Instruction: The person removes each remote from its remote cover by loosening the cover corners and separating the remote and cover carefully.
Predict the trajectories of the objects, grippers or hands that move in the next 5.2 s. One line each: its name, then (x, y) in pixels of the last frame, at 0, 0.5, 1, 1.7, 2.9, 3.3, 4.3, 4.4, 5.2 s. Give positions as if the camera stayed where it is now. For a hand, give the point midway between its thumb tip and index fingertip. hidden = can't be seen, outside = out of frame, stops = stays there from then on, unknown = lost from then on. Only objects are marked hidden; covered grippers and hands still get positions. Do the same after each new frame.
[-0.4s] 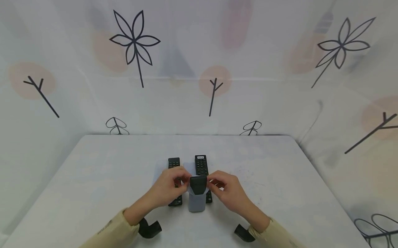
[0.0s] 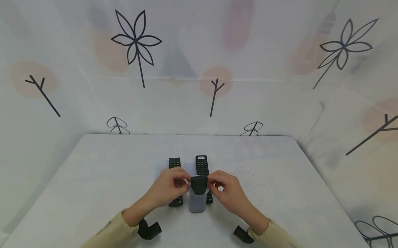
translucent remote cover: (198, 200) (197, 201) (198, 201) (198, 203) (198, 206) stops
left hand: (195, 186) (193, 187) (194, 189) (194, 194) (193, 200) (193, 202) (195, 204) stops
right hand: (211, 185) (211, 185) (212, 187) (212, 192) (212, 199) (212, 201) (213, 205) (213, 205) (215, 198)

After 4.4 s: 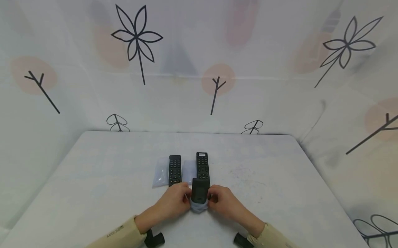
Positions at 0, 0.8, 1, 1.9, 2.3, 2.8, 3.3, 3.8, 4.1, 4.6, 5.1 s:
black remote control: (200, 193) (201, 193) (200, 193) (202, 193) (203, 192) (206, 189) (205, 192) (204, 194) (207, 190) (209, 184) (211, 179)
translucent remote cover: (199, 207) (200, 207) (199, 207) (199, 207) (199, 207) (199, 205) (196, 204) (194, 202) (193, 198) (191, 190) (190, 182)
left hand: (195, 202) (196, 203) (195, 203) (195, 203) (196, 201) (199, 195) (202, 193) (201, 193) (201, 190) (195, 181) (190, 175)
right hand: (213, 203) (215, 196) (216, 192) (210, 185) (211, 185) (215, 182) (215, 186) (215, 190) (219, 184) (223, 179) (225, 173)

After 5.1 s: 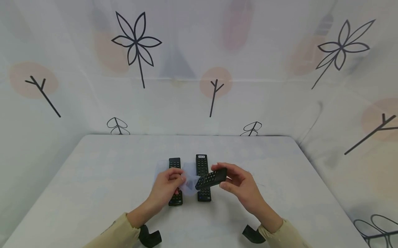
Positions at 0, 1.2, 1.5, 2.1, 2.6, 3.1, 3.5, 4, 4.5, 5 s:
black remote control: (210, 180) (210, 184) (210, 183) (211, 183) (212, 183) (213, 182) (213, 183) (214, 183) stops
translucent remote cover: (190, 184) (186, 176) (187, 176) (187, 176) (185, 175) (182, 174) stops
left hand: (190, 177) (184, 168) (184, 168) (183, 169) (182, 168) (176, 165) (175, 165) stops
right hand: (223, 174) (220, 181) (221, 182) (225, 182) (225, 183) (228, 183) (229, 182) (230, 183) stops

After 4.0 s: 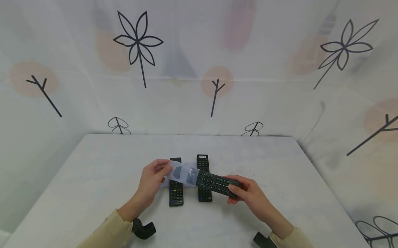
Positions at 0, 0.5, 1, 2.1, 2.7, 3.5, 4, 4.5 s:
black remote control: (215, 183) (218, 184) (218, 184) (221, 182) (227, 177) (239, 170) (241, 176) (243, 181)
translucent remote cover: (183, 174) (183, 172) (182, 173) (181, 172) (183, 172) (196, 170) (201, 171) (212, 172)
left hand: (176, 165) (176, 164) (174, 164) (174, 163) (175, 163) (192, 161) (201, 159) (213, 159)
right hand: (231, 183) (233, 184) (234, 184) (238, 181) (245, 177) (256, 171) (262, 167) (260, 166)

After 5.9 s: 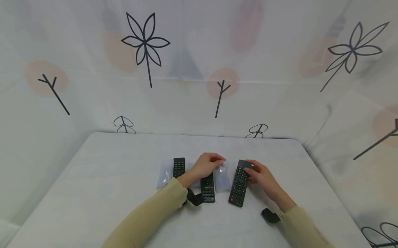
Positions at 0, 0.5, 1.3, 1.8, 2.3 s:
black remote control: (241, 183) (238, 181) (236, 178) stops
right hand: (251, 165) (249, 164) (245, 162) (243, 161) (242, 162)

